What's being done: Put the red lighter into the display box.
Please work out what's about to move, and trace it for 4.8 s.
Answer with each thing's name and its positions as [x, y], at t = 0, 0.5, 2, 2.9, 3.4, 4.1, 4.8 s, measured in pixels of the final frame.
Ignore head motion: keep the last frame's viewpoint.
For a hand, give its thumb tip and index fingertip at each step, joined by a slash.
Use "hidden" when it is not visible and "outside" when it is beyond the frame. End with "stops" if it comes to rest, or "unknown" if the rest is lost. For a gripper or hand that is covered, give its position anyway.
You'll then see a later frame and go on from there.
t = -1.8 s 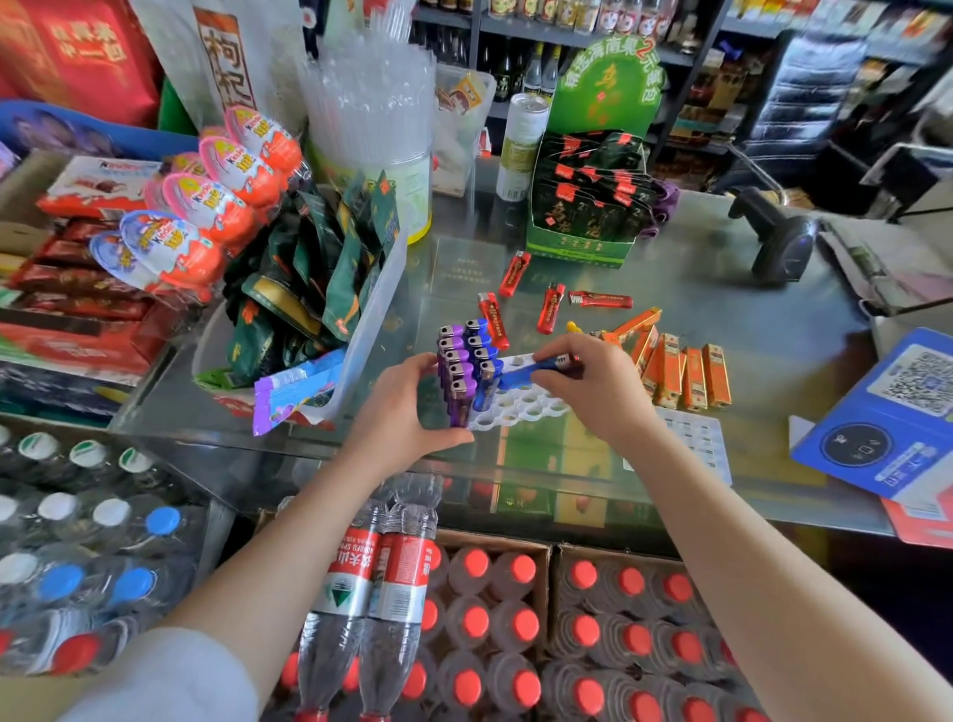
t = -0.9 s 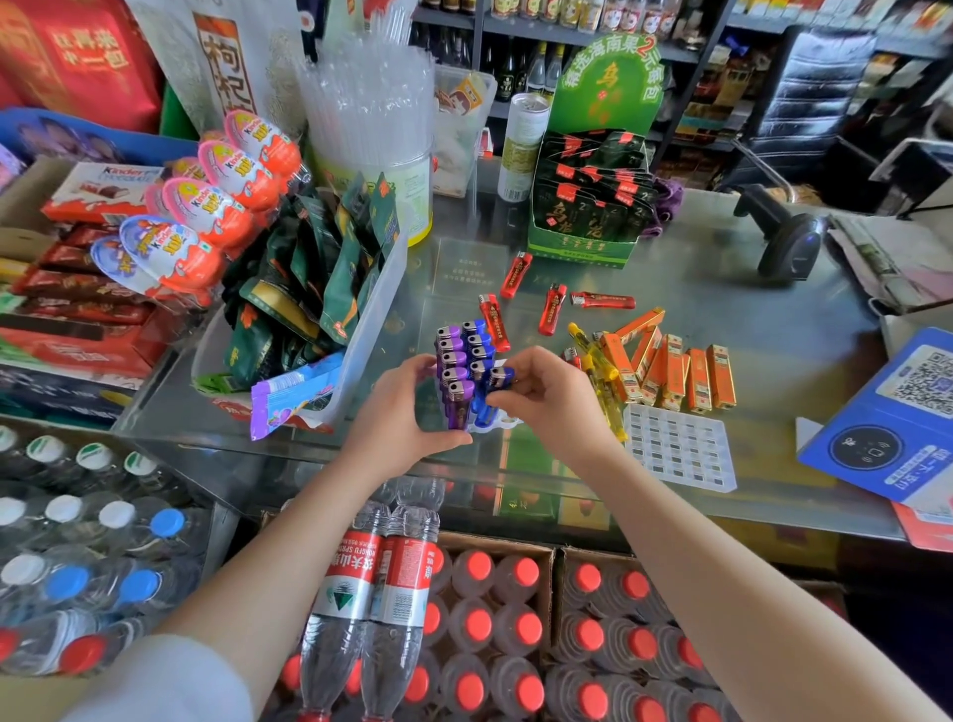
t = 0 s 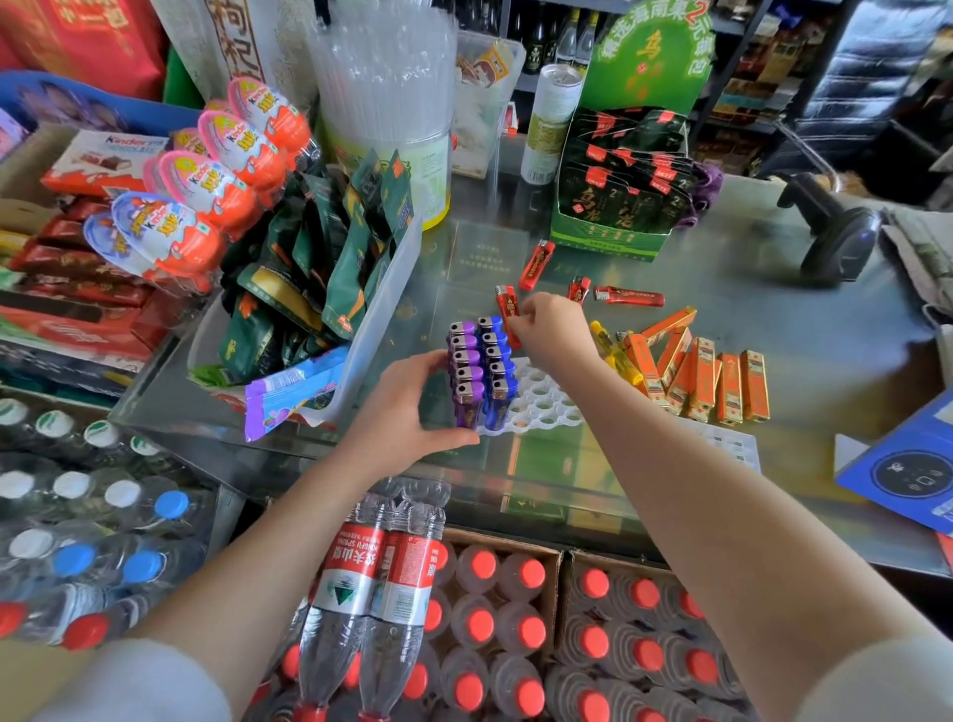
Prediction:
red lighter: [509, 313] [534, 299] [534, 320] stops
red lighter: [576, 290] [576, 290] [574, 301] [578, 308] [546, 359] [529, 341] [526, 330]
red lighter: [630, 296] [630, 296] [630, 296] [630, 296] [630, 296] [630, 296] [599, 293]
left hand: [484, 438]/[464, 361] [483, 435]/[465, 352] [483, 428]/[469, 347] [479, 431]/[463, 349] [481, 429]/[464, 349] [478, 426]/[461, 346] [481, 420]/[462, 339]
right hand: [511, 315]/[519, 320] [519, 318]/[526, 306] [589, 308]/[581, 299] [553, 329]/[567, 333] [527, 366]/[529, 360] [539, 359]/[534, 346] [617, 308]/[606, 291]

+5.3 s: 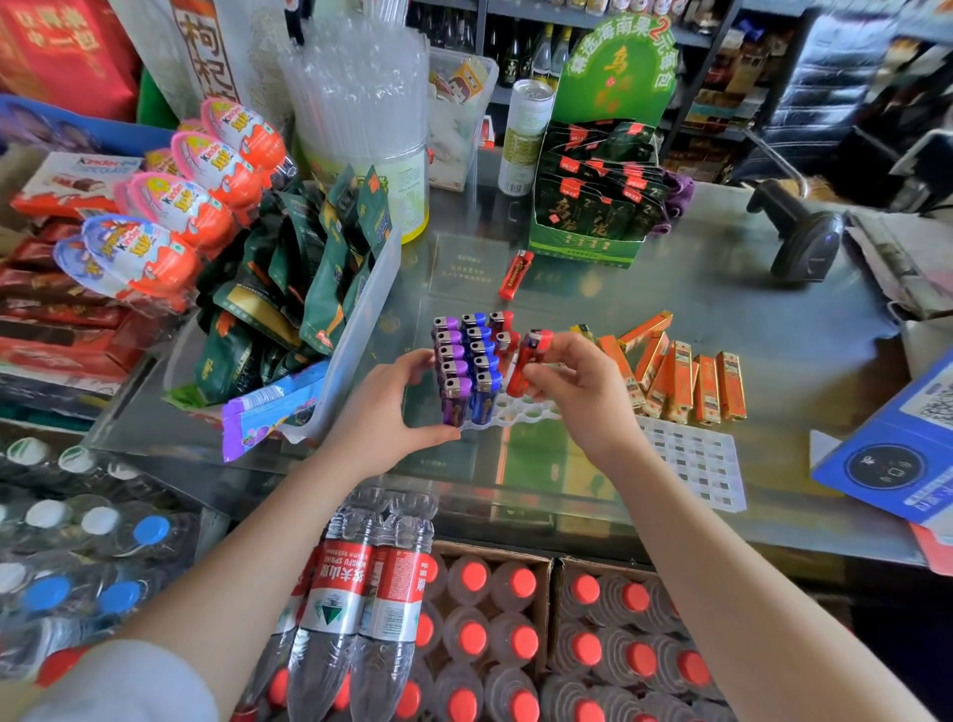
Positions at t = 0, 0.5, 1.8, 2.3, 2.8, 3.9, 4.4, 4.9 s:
red lighter: [527, 362] [509, 355] stops
red lighter: hidden hidden [570, 395] [527, 355] [506, 378] [508, 369] stops
red lighter: [515, 275] [515, 275] [515, 275] [515, 275] [515, 275] [514, 270] [528, 292] [519, 386]
right hand: [527, 370]/[527, 354] [511, 365]/[504, 347] [570, 372]/[580, 380] [527, 361]/[523, 343] [505, 387]/[515, 385] [507, 283]/[505, 266] [541, 307]/[538, 285] [513, 411]/[511, 398]

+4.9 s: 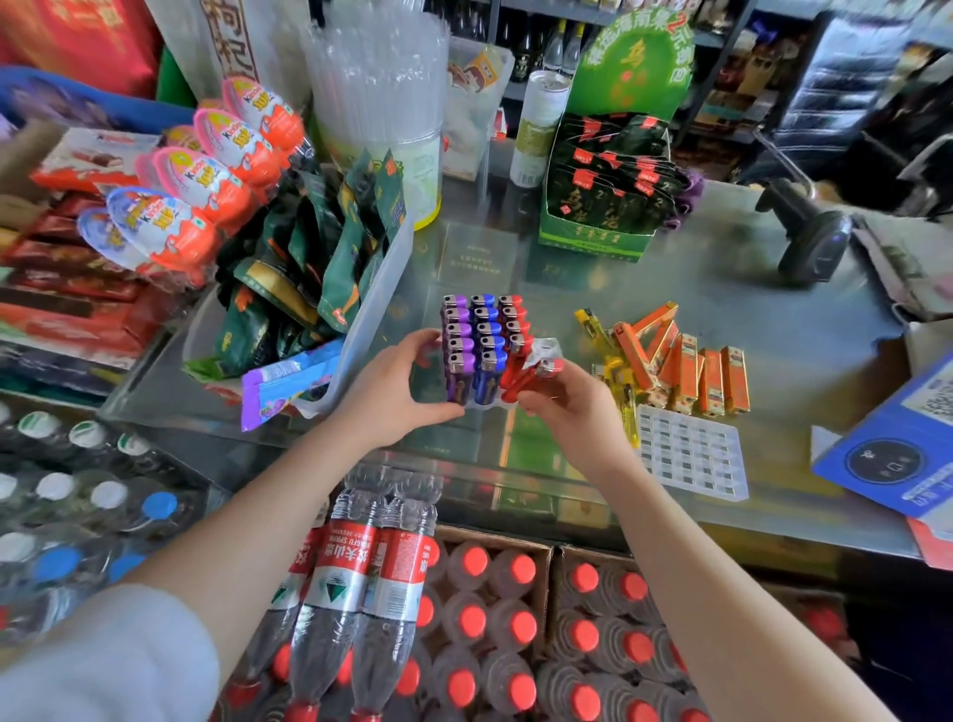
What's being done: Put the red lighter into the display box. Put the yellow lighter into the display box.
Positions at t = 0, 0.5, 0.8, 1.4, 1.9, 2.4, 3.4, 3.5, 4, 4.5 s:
red lighter: [527, 372] [523, 380] [532, 376] [517, 378] [557, 384] [525, 390] [524, 405] stops
yellow lighter: [597, 335] [597, 335] [597, 335] [597, 335] [597, 335] [597, 335] [598, 324] [596, 323] [572, 333] [558, 335]
white lighter display tray with oval holes: [506, 378] [507, 387] [510, 385] [515, 380] [549, 409] stops
left hand: [464, 411]/[442, 330] [469, 425]/[441, 333] [470, 424]/[442, 335] [474, 424]/[449, 349] [472, 422]/[450, 341] [471, 416]/[460, 333] [481, 416]/[476, 347] [477, 417]/[475, 360] [473, 431]/[469, 348] [475, 429]/[468, 349]
right hand: [521, 397]/[519, 384] [515, 386]/[527, 381] [515, 384]/[521, 380] [515, 383]/[514, 377] [530, 394]/[536, 382] [511, 401]/[523, 386] [605, 335]/[600, 325] [609, 330]/[604, 321] [568, 344]/[562, 328] [548, 353]/[547, 349]

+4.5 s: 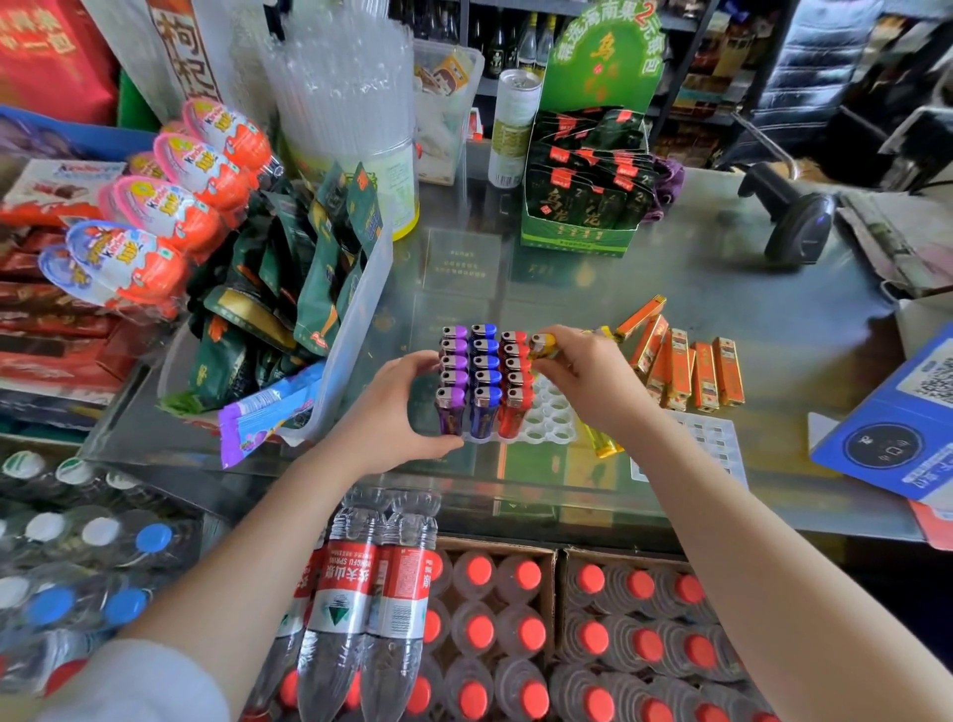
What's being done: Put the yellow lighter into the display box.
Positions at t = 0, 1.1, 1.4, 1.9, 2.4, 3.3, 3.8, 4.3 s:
yellow lighter: [542, 347] [559, 371] stops
yellow lighter: hidden [605, 410] [593, 382] [558, 385] [555, 370] stops
yellow lighter: [600, 439] [600, 439] [600, 439] [598, 452] [596, 462] [604, 407] [570, 419] [561, 396]
left hand: [467, 442]/[455, 360] [469, 458]/[464, 391] [469, 458]/[464, 384] [468, 457]/[463, 382] [478, 454]/[470, 386] [478, 448]/[471, 374] stops
right hand: [537, 359]/[535, 354] [616, 401]/[604, 396] [573, 369]/[587, 373] [536, 385]/[552, 389] [594, 407]/[599, 380] [580, 380]/[595, 374] [563, 398]/[565, 378] [563, 386]/[551, 363]

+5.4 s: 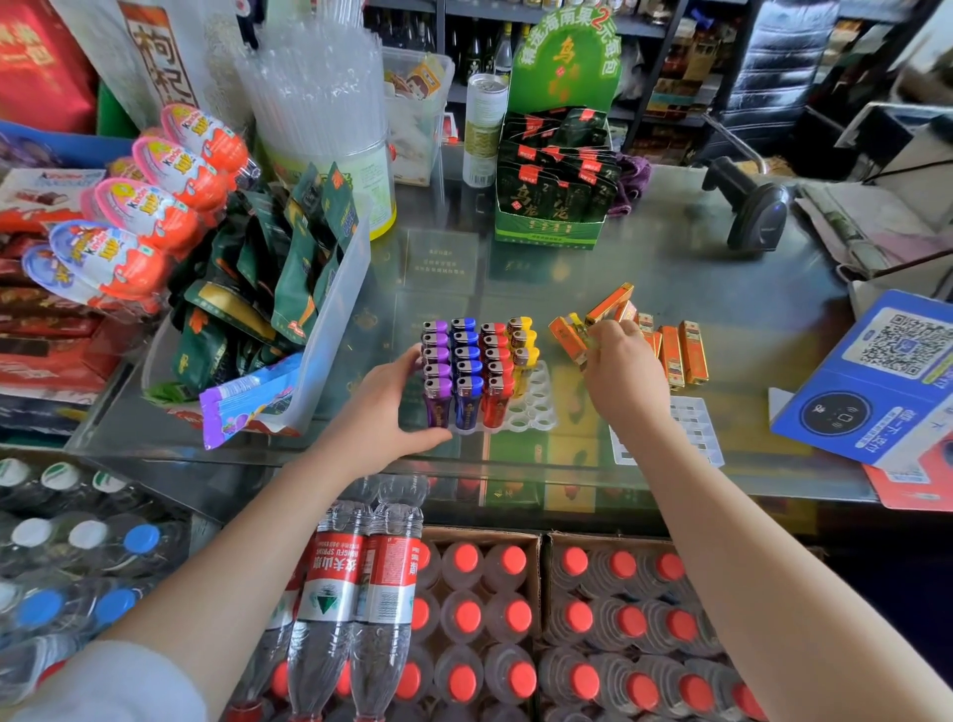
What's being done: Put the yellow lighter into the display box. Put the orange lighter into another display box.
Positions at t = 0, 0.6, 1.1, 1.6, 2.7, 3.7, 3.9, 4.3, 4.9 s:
yellow lighter: [582, 330] [561, 316] [529, 378] [518, 383] [462, 222] stops
white lighter display tray with oval holes: [509, 400] [509, 400] [509, 400] [498, 405] [442, 264] [443, 240] stops
white lighter display tray with square grid: [682, 430] [682, 430] [682, 430] [682, 430] hidden [673, 430] [625, 459] [497, 428] [489, 395]
orange lighter: [569, 341] [569, 341] [569, 341] [569, 341] [569, 341] [569, 341] [569, 341] [569, 341] [528, 327]
left hand: [456, 432]/[450, 362] [451, 436]/[443, 358] [453, 440]/[435, 372] [452, 440]/[433, 369] [419, 329]/[413, 306] [516, 441]/[511, 420] [520, 483]/[508, 433] [467, 475]/[439, 384] [465, 444]/[444, 354]
right hand: [603, 344]/[597, 330] [561, 333]/[566, 325] [521, 395]/[539, 391] [513, 397]/[529, 393] [471, 275]/[490, 269] [630, 459]/[637, 444] [581, 499]/[576, 468] [491, 468]/[472, 440] [535, 341]/[549, 342]

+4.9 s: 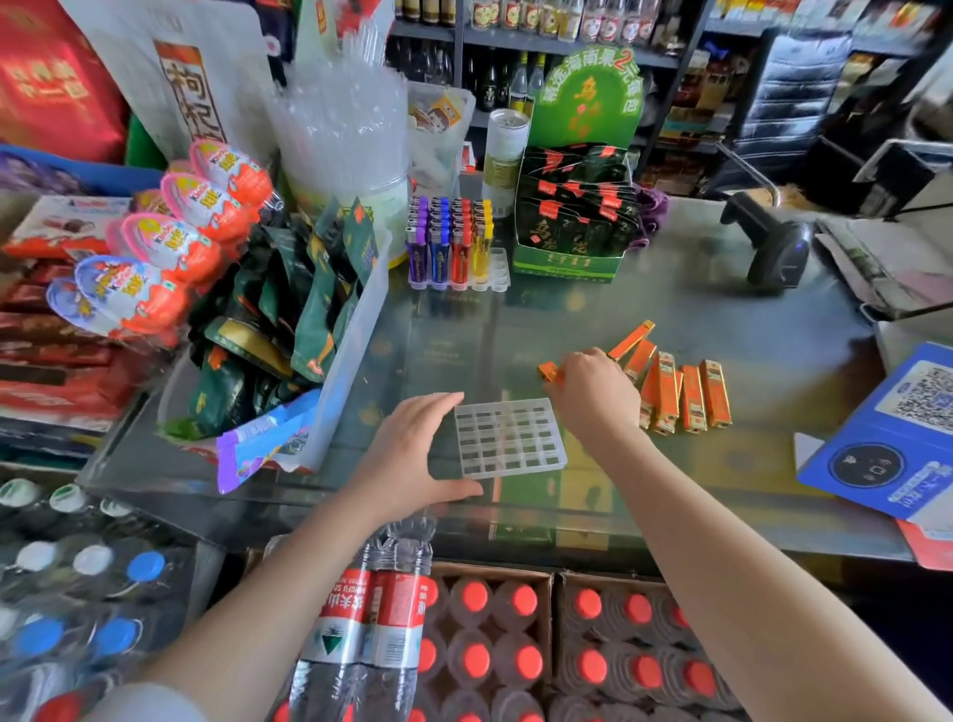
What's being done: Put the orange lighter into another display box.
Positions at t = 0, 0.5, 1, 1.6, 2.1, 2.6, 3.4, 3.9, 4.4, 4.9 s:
white lighter display tray with square grid: [509, 438] [485, 440] [482, 446] [529, 426] stops
orange lighter: [552, 372] [558, 390] [472, 386] [471, 384] [468, 391] [488, 377] stops
orange lighter: [630, 341] [630, 341] [630, 341] [630, 341] [630, 341] [630, 341] [555, 354] [531, 386] [502, 386] [505, 380]
left hand: [481, 485]/[461, 390] [491, 488]/[458, 398] [468, 484]/[438, 410] [473, 475]/[455, 387] [479, 475]/[462, 387] [520, 456]/[502, 372] [504, 461]/[483, 375] [491, 476]/[468, 385] [490, 473]/[469, 386] [498, 465]/[478, 381]
right hand: [553, 377]/[567, 377] [566, 364]/[540, 358] [478, 382]/[467, 369] [478, 381]/[469, 376] [460, 388]/[472, 385] [638, 358]/[639, 353] [572, 365]/[577, 343] [525, 401]/[515, 392] [499, 396]/[514, 397] [504, 398]/[509, 374]

